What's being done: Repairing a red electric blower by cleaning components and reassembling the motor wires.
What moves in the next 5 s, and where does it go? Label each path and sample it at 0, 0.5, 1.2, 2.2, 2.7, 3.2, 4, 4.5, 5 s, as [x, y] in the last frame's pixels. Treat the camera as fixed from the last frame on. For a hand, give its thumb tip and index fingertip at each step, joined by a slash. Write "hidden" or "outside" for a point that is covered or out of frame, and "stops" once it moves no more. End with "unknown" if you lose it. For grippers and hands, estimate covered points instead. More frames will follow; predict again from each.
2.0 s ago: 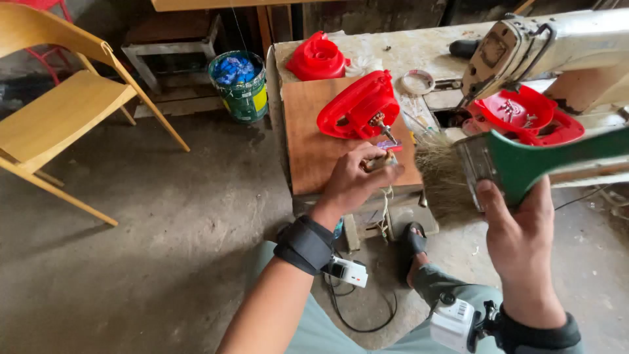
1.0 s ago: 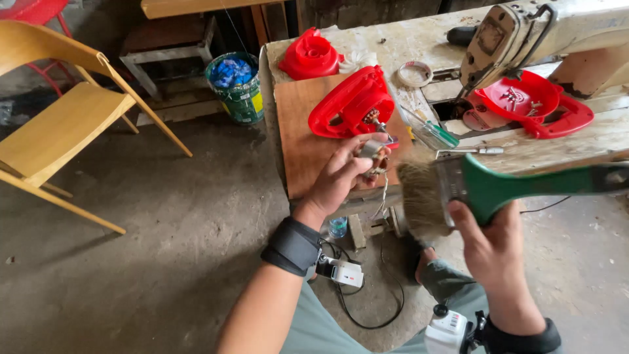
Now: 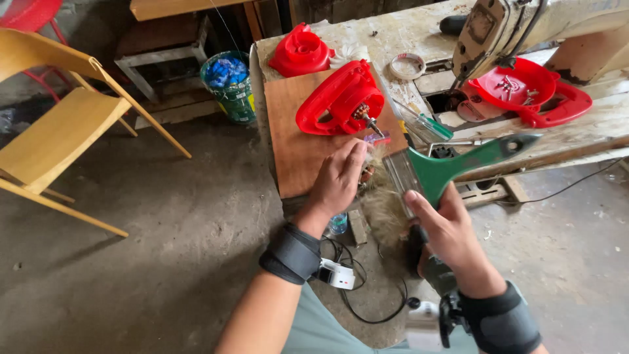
green-handled paintbrush: [432, 174] [428, 184] [412, 237] [336, 234] [471, 213] [425, 189] [458, 196] outside outside
metal motor stator with copper coils: [366, 167] [357, 178] [357, 166] [358, 157] [361, 159] [369, 158] [374, 158] [521, 257] [582, 250]
left hand: [360, 144]/[373, 155] [354, 144]/[367, 146] [348, 140]/[366, 160] [345, 143]/[360, 142] [363, 158]/[372, 142] [365, 156]/[374, 151] [366, 157]/[378, 147] [552, 278]/[534, 239] [593, 224]/[598, 244]
right hand: [412, 195]/[415, 178] [399, 201]/[415, 185] [418, 252]/[409, 225] [344, 265]/[338, 219] [437, 230]/[452, 207] [394, 199]/[414, 184] [437, 209]/[445, 190] [579, 332]/[612, 319] outside

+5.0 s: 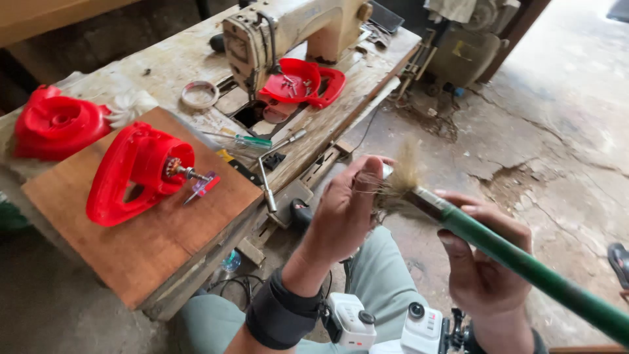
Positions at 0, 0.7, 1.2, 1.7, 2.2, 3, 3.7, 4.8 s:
green-handled paintbrush: [470, 228] [540, 309] [496, 322] [514, 328] [424, 274] [332, 205] [333, 204] [223, 279]
metal motor stator with copper coils: [383, 182] [378, 157] [402, 178] [394, 207] [346, 210] [244, 220] [195, 214] [189, 217]
left hand: [376, 163]/[389, 169] [366, 117]/[386, 142] [395, 165]/[405, 154] [385, 176]/[403, 180] [338, 201]/[346, 181] [240, 224]/[250, 208] [207, 213]/[189, 199] [157, 213]/[194, 212]
right hand: [452, 233]/[482, 204] [535, 261]/[530, 210] [477, 336]/[497, 274] [503, 343]/[523, 281] [429, 291]/[423, 248] [327, 231]/[323, 208] [323, 235]/[318, 215] [247, 296]/[216, 273]

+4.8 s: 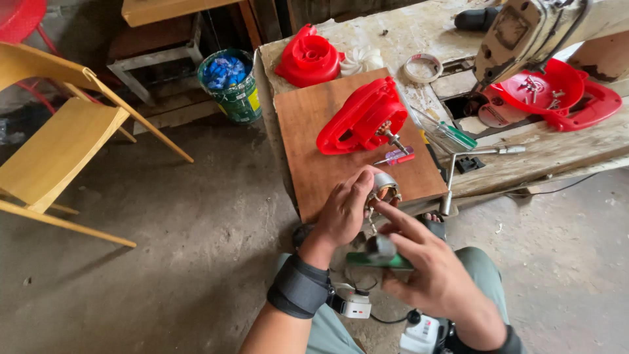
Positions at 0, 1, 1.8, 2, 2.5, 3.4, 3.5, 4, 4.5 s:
green-handled paintbrush: [379, 256] [374, 274] [360, 272] [361, 274] [378, 291] [401, 273] [397, 271] [386, 276] [501, 270]
metal motor stator with copper coils: [382, 189] [386, 194] [384, 197] [386, 197] [385, 190] [401, 206] [400, 206] [394, 200] [392, 196]
left hand: [366, 172]/[385, 186] [371, 177]/[385, 182] [371, 179]/[387, 187] [371, 178]/[385, 186] [373, 180]/[383, 178] [396, 223]/[393, 187] [397, 225]/[393, 188] [390, 219]/[387, 182] [383, 209]/[389, 175]
right hand: [390, 284]/[378, 247] [385, 301]/[385, 266] [375, 290]/[374, 260] [374, 295]/[374, 264] [396, 317]/[393, 288] [397, 283]/[393, 258] [396, 283]/[391, 259] [405, 291]/[387, 260] [464, 284]/[469, 260]

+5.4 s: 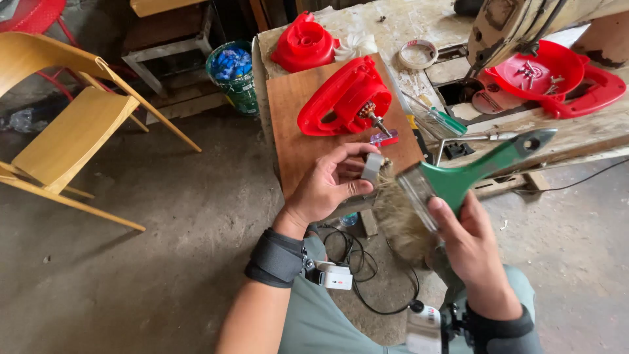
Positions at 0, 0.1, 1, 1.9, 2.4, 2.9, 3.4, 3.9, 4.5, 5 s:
green-handled paintbrush: [450, 184] [470, 191] [494, 187] outside outside outside outside outside outside outside
metal motor stator with copper coils: [374, 168] [370, 162] [379, 177] [442, 211] outside outside outside outside [613, 298] [543, 264]
left hand: [372, 188]/[375, 151] [368, 179]/[369, 144] [380, 201]/[383, 159] [448, 231]/[454, 184] outside outside outside outside [614, 336]/outside [535, 292]/[572, 234]
right hand: [437, 203]/[433, 184] [454, 209]/[447, 191] [463, 194]/[487, 179] [554, 284]/[620, 277] outside outside outside outside outside outside

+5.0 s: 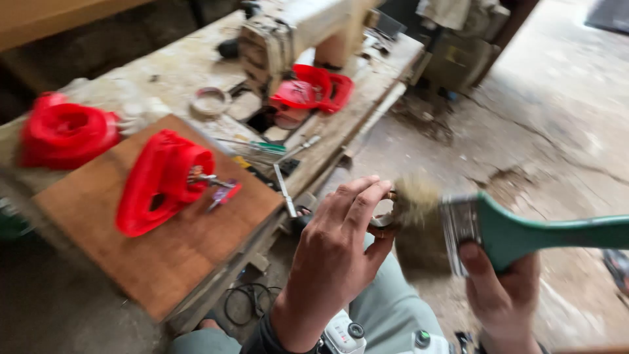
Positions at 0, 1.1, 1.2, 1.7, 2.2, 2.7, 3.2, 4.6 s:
green-handled paintbrush: [501, 232] [379, 203] [367, 195] [300, 202] [297, 267] [327, 202] [302, 224] [261, 226]
metal motor stator with copper coils: [384, 211] [224, 230] [223, 232] [208, 231] [205, 227] [211, 224] [215, 235] [225, 237]
left hand: [392, 233]/[386, 182] [197, 222]/[224, 220] [199, 223]/[227, 219] [198, 224]/[192, 202] [218, 239]/[188, 211] [180, 217]/[210, 212] [189, 219]/[222, 226] [205, 219]/[230, 228]
right hand: [473, 253]/[491, 235] [367, 221]/[367, 202] [354, 209]/[354, 188] [284, 221]/[289, 196] [291, 268]/[273, 245] [317, 215]/[317, 200] [284, 242]/[278, 234] [252, 240]/[259, 233]

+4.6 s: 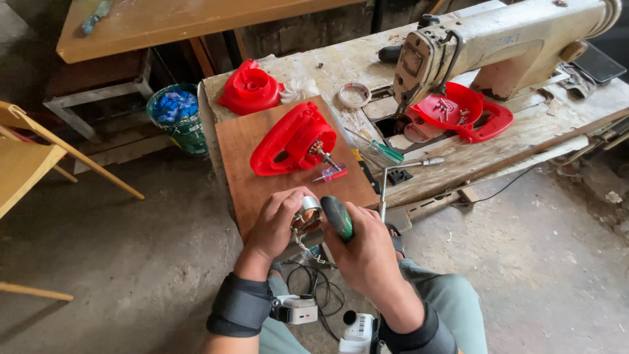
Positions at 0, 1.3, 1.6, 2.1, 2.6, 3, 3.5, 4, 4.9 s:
green-handled paintbrush: [338, 218] [334, 223] [341, 226] [346, 223] [355, 225] [360, 227] [386, 230] [537, 250] [398, 156]
left hand: [299, 192]/[313, 208] [296, 194]/[309, 210] [299, 193]/[309, 209] [303, 194]/[312, 209] [303, 191]/[311, 206] [297, 191]/[308, 206] [299, 194]/[310, 206] [304, 205]/[314, 213] [329, 222]/[311, 195]
right hand: [326, 227]/[334, 223] [317, 227]/[330, 228] [325, 233]/[330, 234] [325, 227]/[327, 223] [327, 230]/[333, 225] [336, 234]/[337, 228] [360, 234]/[360, 237] [595, 242]/[562, 231] [420, 186]/[419, 171]

